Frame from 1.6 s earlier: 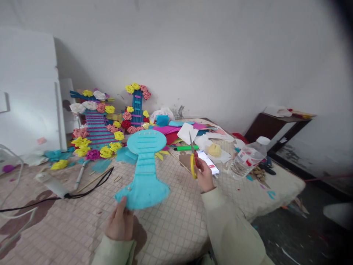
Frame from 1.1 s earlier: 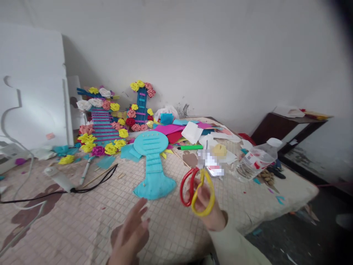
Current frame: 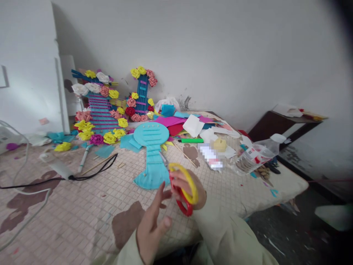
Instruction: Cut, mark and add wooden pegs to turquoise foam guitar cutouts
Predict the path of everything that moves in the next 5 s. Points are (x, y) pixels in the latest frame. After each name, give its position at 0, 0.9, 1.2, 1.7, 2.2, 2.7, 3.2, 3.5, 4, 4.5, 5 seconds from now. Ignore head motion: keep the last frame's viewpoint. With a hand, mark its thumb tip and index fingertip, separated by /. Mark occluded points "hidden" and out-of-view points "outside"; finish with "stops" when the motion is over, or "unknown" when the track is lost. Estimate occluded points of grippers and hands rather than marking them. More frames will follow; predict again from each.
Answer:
red and yellow scissors: (178, 183) (186, 150) (180, 156) (171, 159) (168, 159) (162, 158) (158, 157) stops
left hand: (166, 214)/(166, 186) (152, 185)/(152, 184) (152, 188)/(155, 184) stops
right hand: (174, 189)/(169, 188) (198, 140)/(191, 144) (188, 145)/(182, 152) (175, 150)/(171, 156) (170, 150)/(168, 157) (160, 151)/(158, 157) (153, 151)/(154, 157) stops

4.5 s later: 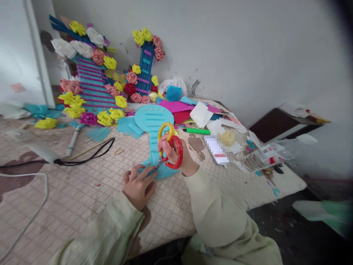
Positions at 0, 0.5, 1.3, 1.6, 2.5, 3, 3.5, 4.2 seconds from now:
right hand: (160, 142)/(160, 149) (164, 141)/(163, 150) (166, 141)/(161, 144) (168, 142)/(163, 144) (169, 145)/(166, 148) (169, 144)/(166, 148) (167, 145)/(162, 146) (164, 149)/(162, 154)

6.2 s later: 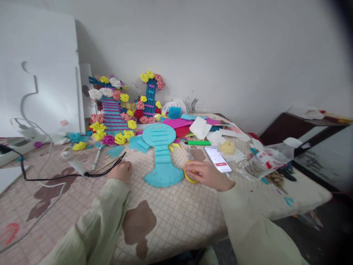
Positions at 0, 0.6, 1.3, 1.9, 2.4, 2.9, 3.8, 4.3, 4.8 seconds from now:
small wooden peg: hidden (161, 172) (175, 164) (168, 168) (169, 163) (156, 175) (153, 179) hidden hidden
left hand: (132, 166)/(132, 166) (161, 176)/(160, 176) (148, 185)/(146, 185) (162, 181)/(157, 179) (156, 178)/(154, 184) (157, 181)/(154, 185) (154, 183)/(150, 193) stops
right hand: (188, 173)/(183, 173) (161, 176)/(160, 174) (177, 165)/(175, 165) (170, 166)/(167, 168) (171, 165)/(169, 164) (158, 176)/(155, 178) (156, 183)/(157, 185) stops

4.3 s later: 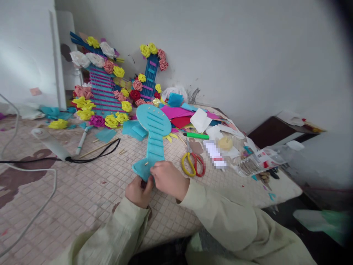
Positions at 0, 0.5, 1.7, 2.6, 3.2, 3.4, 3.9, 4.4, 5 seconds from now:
left hand: (151, 177)/(147, 186) (150, 176)/(146, 186) (150, 176)/(145, 186) (151, 173)/(147, 183) (148, 171)/(145, 173) (145, 170)/(142, 171) (144, 170)/(140, 167) (150, 178)/(152, 181) (138, 194)/(150, 190)
right hand: (154, 175)/(155, 179) (152, 174)/(154, 177) (152, 179)/(153, 177) (151, 171)/(155, 170) (146, 166)/(145, 168) (158, 151)/(156, 153) (167, 153)/(162, 150) (166, 155)/(161, 154) (202, 162)/(190, 158)

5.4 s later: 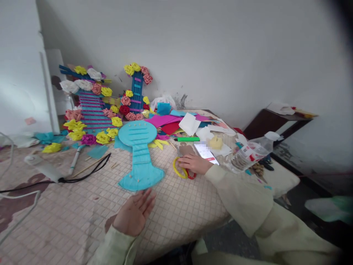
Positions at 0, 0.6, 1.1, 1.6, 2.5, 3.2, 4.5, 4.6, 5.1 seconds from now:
turquoise foam guitar cutout: (141, 155) (141, 155) (141, 155) (141, 155) (141, 155) (141, 155) (138, 138) (138, 138) (141, 141)
red and yellow scissors: (183, 165) (177, 146) (165, 154) (166, 156) (166, 148) (188, 147) (191, 152) (184, 158) (172, 167)
small wooden peg: (138, 180) (138, 180) (138, 180) (138, 180) (138, 180) (138, 180) (130, 147) (131, 147) (135, 154)
left hand: (141, 196)/(144, 192) (141, 200)/(144, 195) (150, 201)/(154, 192) (149, 199)/(151, 189) (154, 188)/(156, 183) (142, 204)/(144, 196) (126, 155)/(115, 146) (126, 155)/(116, 146) (131, 163)/(120, 153)
right hand: (185, 166)/(178, 167) (185, 132)/(181, 137) (170, 143)/(169, 149) (170, 146)/(169, 152) (175, 131)/(172, 138) (197, 136)/(191, 140) (193, 134)/(190, 143) (185, 136)/(181, 146) (165, 150)/(165, 159)

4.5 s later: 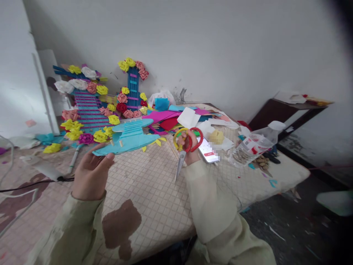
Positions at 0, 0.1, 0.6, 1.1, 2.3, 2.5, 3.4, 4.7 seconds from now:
turquoise foam guitar cutout: (131, 135) (132, 135) (135, 138) (133, 140) (136, 154) stops
red and yellow scissors: (185, 147) (177, 153) (163, 164) (160, 166) (182, 148) (173, 147) (149, 157) (141, 159)
small wooden peg: (121, 144) (122, 144) (128, 151) (124, 154) (135, 182) stops
left hand: (115, 152)/(106, 144) (115, 152)/(107, 143) (122, 160)/(112, 150) (119, 163)/(112, 156) (134, 192)/(152, 194) (144, 213)/(146, 197) (150, 202)/(151, 188) (150, 201)/(152, 187)
right hand: (188, 128)/(186, 138) (179, 131)/(176, 141) (158, 145)/(159, 155) (153, 150)/(157, 161) (187, 126)/(187, 139) (172, 127)/(174, 140) (143, 144)/(148, 156) (131, 152)/(138, 163)

